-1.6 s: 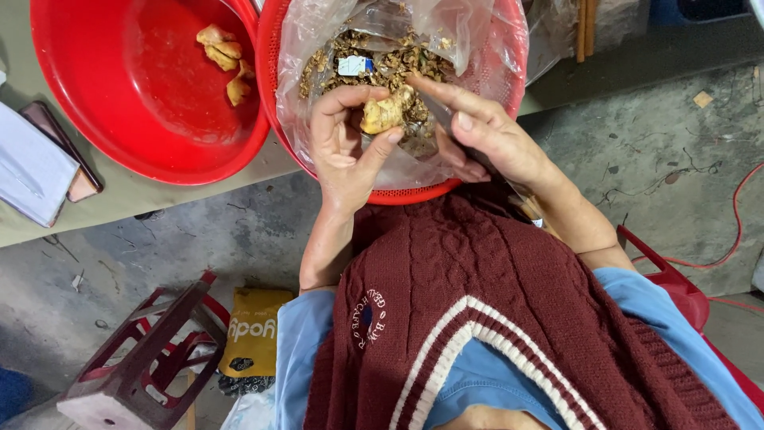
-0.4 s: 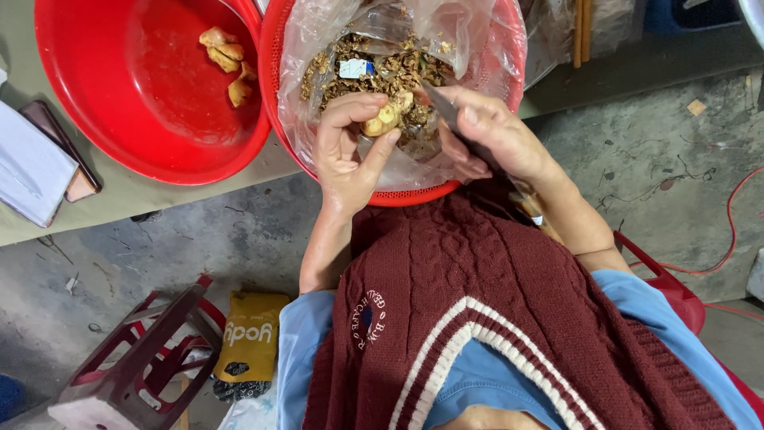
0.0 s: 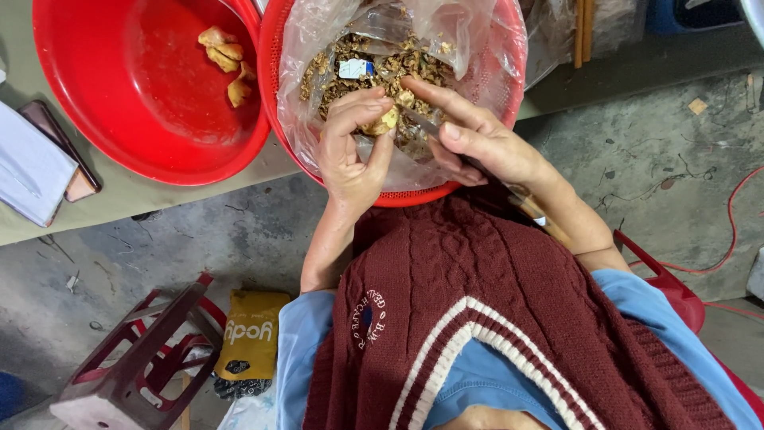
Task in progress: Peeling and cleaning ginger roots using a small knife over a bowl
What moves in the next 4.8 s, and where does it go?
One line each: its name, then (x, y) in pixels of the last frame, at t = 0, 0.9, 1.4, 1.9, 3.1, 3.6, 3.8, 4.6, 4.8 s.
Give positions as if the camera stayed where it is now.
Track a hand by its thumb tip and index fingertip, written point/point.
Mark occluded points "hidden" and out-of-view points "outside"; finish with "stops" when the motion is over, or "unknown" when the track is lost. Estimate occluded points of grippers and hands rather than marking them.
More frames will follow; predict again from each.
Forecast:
piece of ginger root: (384, 117) (377, 122) (383, 118) (400, 120) (379, 123) (335, 126) (346, 126) (368, 105) (371, 108)
small knife: (468, 158) (477, 147) (453, 162) (482, 154) (457, 169) (418, 180) (433, 174) (439, 167) (447, 163)
left hand: (389, 121)/(377, 110) (378, 121)/(368, 108) (400, 133)/(371, 102) (413, 134)/(384, 104) (393, 141)/(374, 109) (333, 137)/(333, 96) (346, 136)/(346, 95) (356, 98)/(368, 68) (357, 103)/(368, 83)
right hand: (445, 133)/(409, 79) (450, 110)/(412, 74) (432, 143)/(406, 76) (461, 130)/(415, 83) (435, 150)/(397, 80) (391, 167)/(363, 98) (410, 149)/(370, 107) (416, 152)/(384, 80) (428, 141)/(388, 78)

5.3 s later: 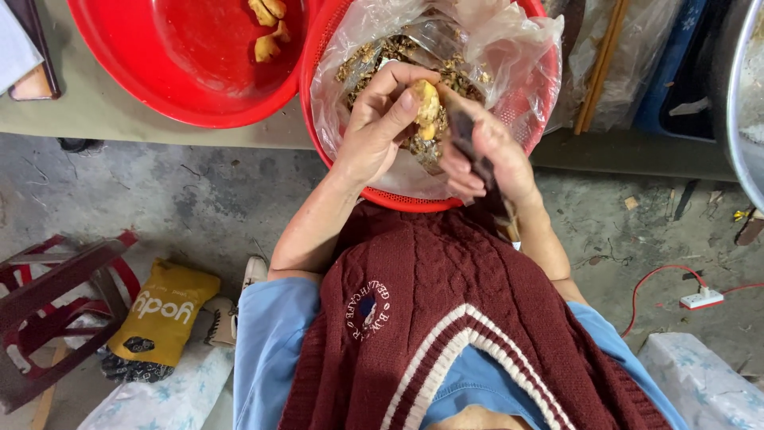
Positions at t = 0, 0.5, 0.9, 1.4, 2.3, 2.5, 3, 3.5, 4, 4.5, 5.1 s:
piece of ginger root: (426, 106) (423, 104) (422, 90) (425, 93) (433, 109) (429, 102) (431, 117) (431, 130) (426, 111) (430, 116) (430, 101)
small knife: (479, 165) (484, 160) (463, 166) (456, 154) (463, 147) (457, 149) (456, 153) (455, 157) (459, 160) (476, 164) (459, 152)
left hand: (416, 98)/(430, 83) (414, 95)/(425, 82) (422, 90)/(425, 76) (425, 105)/(418, 86) (435, 119)/(426, 97) (426, 114)/(419, 91) (434, 135)/(423, 109) (434, 153)/(420, 131) (413, 120)/(410, 97) (429, 129)/(422, 104) (432, 118)/(422, 83)
right hand: (477, 130)/(438, 91) (483, 128)/(444, 80) (442, 155)/(447, 92) (433, 157)/(450, 84) (433, 151)/(453, 91) (431, 154)/(452, 89) (432, 160)/(448, 106) (432, 167)/(448, 122) (429, 165)/(452, 97) (461, 146)/(463, 111) (436, 163)/(458, 99)

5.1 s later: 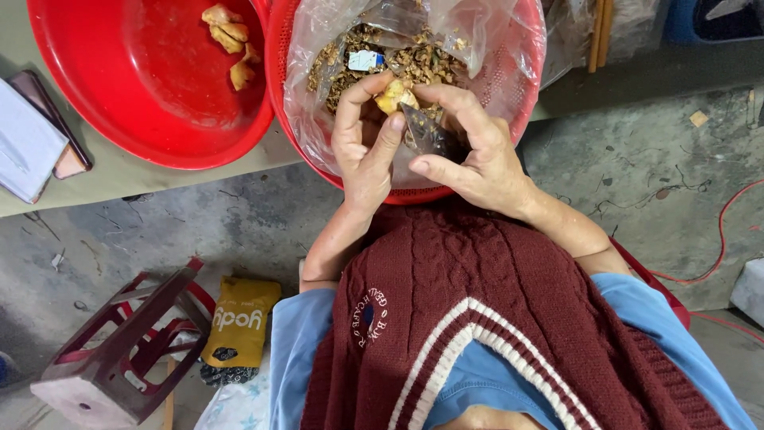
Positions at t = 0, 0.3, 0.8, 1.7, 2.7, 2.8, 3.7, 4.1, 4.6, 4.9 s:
piece of ginger root: (396, 98) (404, 111) (412, 125) (411, 114) (417, 117) (412, 107) (412, 126) (411, 112) (415, 124) (415, 126)
small knife: (438, 145) (440, 144) (465, 148) (438, 148) (446, 142) (440, 147) (491, 143) (441, 147) stops
left hand: (401, 116)/(384, 80) (409, 133)/(398, 96) (410, 141)/(407, 111) (407, 134)/(400, 96) (419, 133)/(404, 94) (400, 119)/(394, 92) (396, 117)/(414, 92) (401, 117)/(404, 89) (403, 126)/(406, 98) (398, 130)/(405, 102)
right hand: (415, 162)/(425, 87) (417, 162)/(430, 107) (439, 133)/(444, 103) (417, 167)/(432, 98) (424, 162)/(431, 105) (419, 165)/(428, 88) (475, 102)/(448, 80) (418, 170)/(432, 90) (416, 168)/(429, 99) (411, 166)/(429, 102)

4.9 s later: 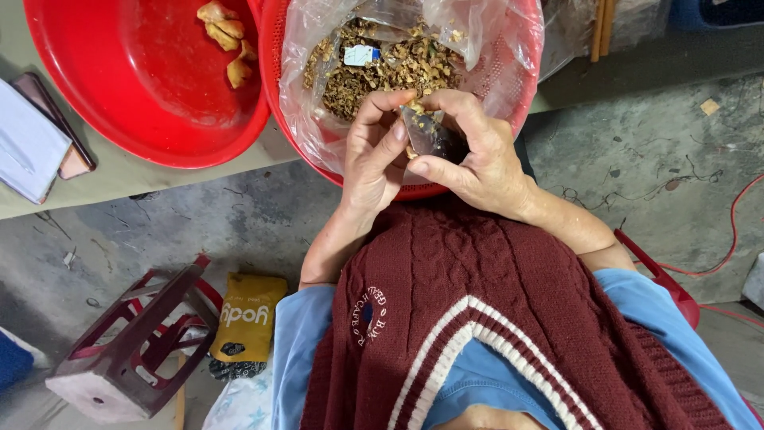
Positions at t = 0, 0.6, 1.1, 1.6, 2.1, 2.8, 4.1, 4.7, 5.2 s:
piece of ginger root: (412, 119) (412, 108) (415, 107) (418, 119) (412, 101) (405, 109) (397, 96) (404, 102) (412, 123)
small knife: (437, 143) (467, 132) (443, 140) (490, 138) (444, 140) (465, 132) (436, 143) (436, 146) (433, 150)
left hand: (395, 124)/(401, 96) (397, 105)/(410, 76) (409, 114)/(414, 91) (411, 133)/(410, 90) (413, 112)/(405, 88) (410, 124)/(406, 85) (402, 111)/(390, 77) (409, 121)/(394, 91) (413, 144)/(402, 117)
right hand: (407, 160)/(424, 95) (444, 131)/(460, 75) (419, 165)/(436, 94) (478, 112)/(469, 87) (420, 164)/(439, 80) (450, 124)/(455, 86) (409, 163)/(425, 74) (408, 168)/(424, 97) (407, 175)/(428, 107)

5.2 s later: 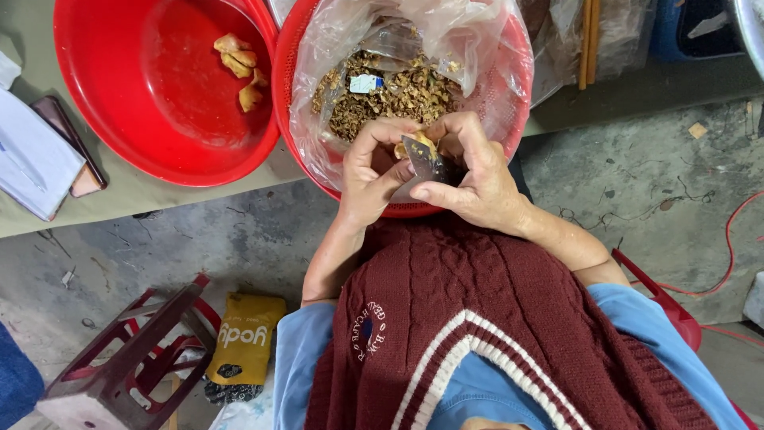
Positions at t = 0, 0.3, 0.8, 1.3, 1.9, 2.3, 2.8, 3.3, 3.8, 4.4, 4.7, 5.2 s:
piece of ginger root: (413, 145) (400, 143) (402, 155) (391, 117) (403, 125) (403, 128) (400, 128) (402, 109) (400, 103) (402, 119) (400, 108) (400, 105)
small knife: (433, 170) (431, 174) (431, 173) (442, 154) (437, 158) (438, 159) (485, 171) (438, 152) (436, 146) (438, 132) (475, 142) (477, 166)
left hand: (415, 164)/(404, 139) (405, 156)/(396, 135) (413, 172)/(407, 146) (392, 127)/(389, 100) (411, 134)/(397, 115) (413, 140)/(401, 121) (394, 137)/(398, 109) (398, 129)/(390, 87) (398, 119)/(390, 77) (404, 141)/(397, 105) (389, 120)/(381, 73) (402, 117)/(398, 79)
right hand: (410, 192)/(429, 130) (407, 196)/(424, 132) (412, 195)/(434, 145) (414, 170)/(433, 104) (407, 177)/(429, 112) (412, 179)/(431, 125) (459, 130)/(454, 103) (406, 172)/(423, 90) (410, 165)/(425, 89) (414, 153)/(428, 101) (459, 106)/(430, 84) (458, 135)/(427, 97)

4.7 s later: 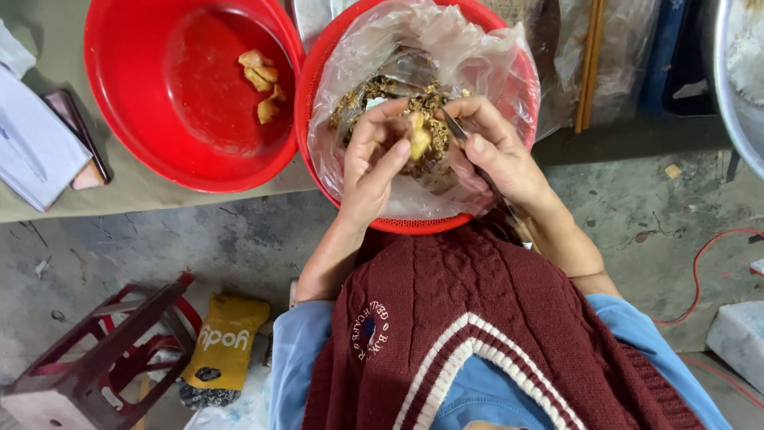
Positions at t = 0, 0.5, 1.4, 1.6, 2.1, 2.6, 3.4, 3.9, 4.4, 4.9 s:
piece of ginger root: (418, 136) (419, 134) (410, 142) (405, 143) (402, 141) (406, 143) (409, 137) (410, 131) (420, 133) (427, 125)
small knife: (483, 172) (483, 193) (475, 195) (486, 193) (478, 198) (472, 200) (480, 199) (471, 198) (480, 190) (452, 172)
left hand: (407, 145)/(403, 103) (420, 145)/(420, 111) (425, 155)/(415, 121) (416, 157)/(406, 122) (413, 152)/(401, 121) (424, 155)/(407, 130) (418, 149)/(401, 120) (417, 146)/(399, 117) (425, 147)/(412, 114) (425, 144)/(414, 104)
right hand: (472, 139)/(446, 116) (468, 164)/(442, 127) (457, 169)/(436, 117) (470, 159)/(442, 116) (462, 166)/(434, 121) (451, 175)/(432, 110) (464, 167)/(436, 113) (451, 174)/(428, 121) (469, 157)/(435, 124) (425, 181)/(444, 107)

